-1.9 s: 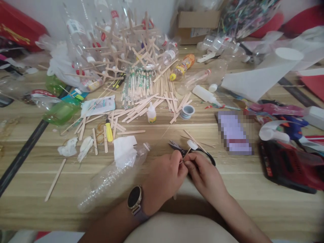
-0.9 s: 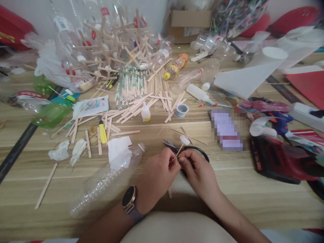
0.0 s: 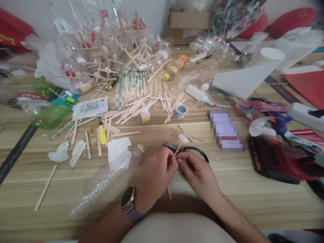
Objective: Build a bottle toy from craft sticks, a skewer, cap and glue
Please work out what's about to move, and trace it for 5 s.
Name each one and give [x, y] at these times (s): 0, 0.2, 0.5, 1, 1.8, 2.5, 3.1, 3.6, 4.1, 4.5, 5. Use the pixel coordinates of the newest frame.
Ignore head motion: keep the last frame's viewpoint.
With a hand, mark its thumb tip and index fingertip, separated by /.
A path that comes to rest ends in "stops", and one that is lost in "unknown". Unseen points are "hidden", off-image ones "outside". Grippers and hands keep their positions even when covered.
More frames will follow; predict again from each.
wooden skewer with white cap and craft-stick blades: [179, 148] [178, 148] [179, 148] [153, 128] [180, 150] [181, 150] [181, 148] [181, 152] [182, 153] [183, 152] [180, 161]
left hand: [170, 159]/[172, 161] [171, 159]/[172, 160] [171, 159]/[172, 161] [150, 134]/[148, 137] [172, 159]/[172, 163] [172, 162]/[173, 166] [171, 160]/[172, 162] [173, 162]/[174, 164] [173, 163]/[175, 166] [169, 159]/[172, 161] [164, 159]/[164, 168]
right hand: [179, 158]/[176, 162] [178, 158]/[176, 162] [178, 159]/[176, 162] [177, 162]/[175, 164] [183, 160]/[179, 160] [181, 160]/[178, 162] [178, 162]/[177, 166] [178, 158]/[178, 164] [180, 157]/[181, 163] [186, 155]/[184, 165] [182, 163]/[184, 174]

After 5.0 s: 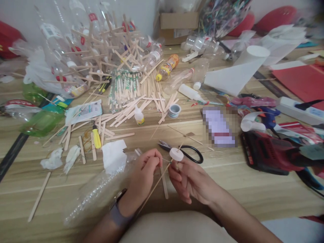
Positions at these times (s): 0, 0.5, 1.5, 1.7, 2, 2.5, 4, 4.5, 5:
wooden skewer with white cap and craft-stick blades: [173, 160] [173, 164] [171, 155] [171, 155] [171, 154] [170, 158] [172, 154] [175, 158] [168, 152]
left hand: [158, 159]/[157, 168] [163, 156]/[160, 166] [161, 154]/[159, 163] [163, 155]/[160, 164] [162, 154]/[159, 163] [164, 158]/[158, 169] [165, 158]/[166, 167] [174, 163]/[167, 174] [166, 156]/[165, 162]
right hand: [174, 162]/[177, 173] [167, 175]/[174, 189] [167, 167]/[169, 170] [170, 168]/[167, 165] [173, 167]/[170, 173] [172, 172]/[170, 179] [167, 161]/[167, 167] [164, 157]/[166, 157] [172, 163]/[171, 165]

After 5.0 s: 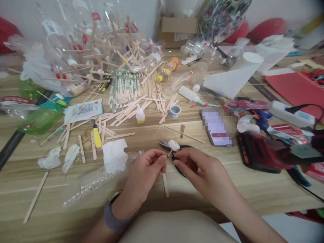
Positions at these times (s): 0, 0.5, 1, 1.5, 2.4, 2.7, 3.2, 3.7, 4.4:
left hand: [168, 155]/[167, 161] [168, 154]/[168, 161] [165, 155]/[164, 160] [167, 155]/[167, 159] [168, 154]/[166, 162] [168, 153]/[165, 162] [169, 156]/[167, 160] [174, 158]/[167, 164] [164, 154]/[165, 156]
right hand: [175, 161]/[174, 163] [170, 159]/[168, 167] [165, 156]/[166, 163] [165, 156]/[167, 163] [171, 158]/[168, 163] [169, 157]/[170, 162] [171, 157]/[171, 161] [168, 158]/[171, 161] [166, 156]/[170, 158]

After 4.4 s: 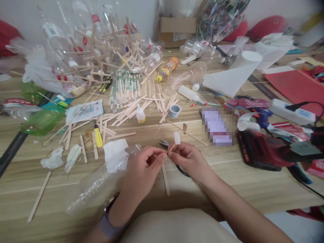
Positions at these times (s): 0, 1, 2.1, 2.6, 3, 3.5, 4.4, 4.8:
wooden skewer with white cap and craft-stick blades: [173, 146] [169, 146] [153, 140] [123, 145] [148, 149] [168, 140] [161, 139] [162, 141]
glue bottle with yellow-green label: [141, 115] [141, 115] [141, 115] [139, 116] [193, 162] [195, 153] [199, 145] [198, 151]
left hand: [164, 153]/[166, 155] [163, 153]/[160, 164] [152, 143]/[152, 152] [129, 133]/[125, 146] [154, 139]/[150, 152] [166, 144]/[162, 152] [159, 145]/[159, 154] [161, 146]/[159, 155]
right hand: [166, 154]/[170, 157] [168, 156]/[168, 161] [182, 117]/[179, 121] [139, 122]/[141, 116] [182, 167]/[176, 154] [190, 162]/[185, 147] [197, 152]/[201, 138] unknown

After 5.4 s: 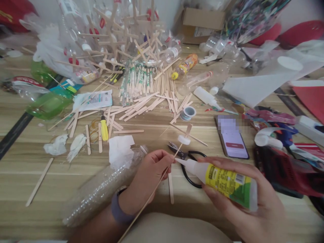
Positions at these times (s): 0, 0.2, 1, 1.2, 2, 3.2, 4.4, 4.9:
glue bottle with yellow-green label: [223, 181] [222, 180] [227, 192] [225, 188] [221, 178] [225, 175] [233, 182] [236, 184]
left hand: [176, 155]/[174, 164] [177, 156]/[175, 165] [180, 160]/[180, 166] [181, 161]/[180, 166] [179, 160]/[180, 165] [181, 161]/[181, 167] [180, 158]/[177, 170] [177, 159]/[178, 170]
right hand: [204, 181]/[213, 167] [204, 181]/[214, 167] [202, 186]/[212, 173] [200, 182]/[205, 168] [202, 176]/[205, 161] [207, 173]/[211, 160] [211, 178]/[218, 162] [212, 180]/[219, 163]

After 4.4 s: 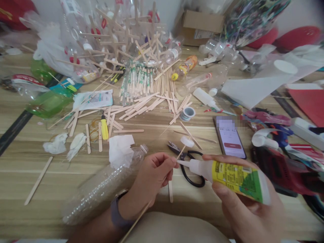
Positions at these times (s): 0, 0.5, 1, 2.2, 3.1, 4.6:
glue bottle with yellow-green label: [230, 178] [233, 179] [235, 182] [243, 183] [242, 187] [249, 187]
left hand: [179, 157]/[177, 168] [177, 158]/[177, 168] [178, 159]/[178, 169] [179, 161]/[178, 172] [177, 162]/[177, 172] [183, 162]/[179, 175]
right hand: [210, 176]/[216, 160] [210, 177]/[218, 162] [211, 178]/[219, 163] [220, 180]/[225, 164] [217, 186]/[224, 166] [225, 181]/[229, 166]

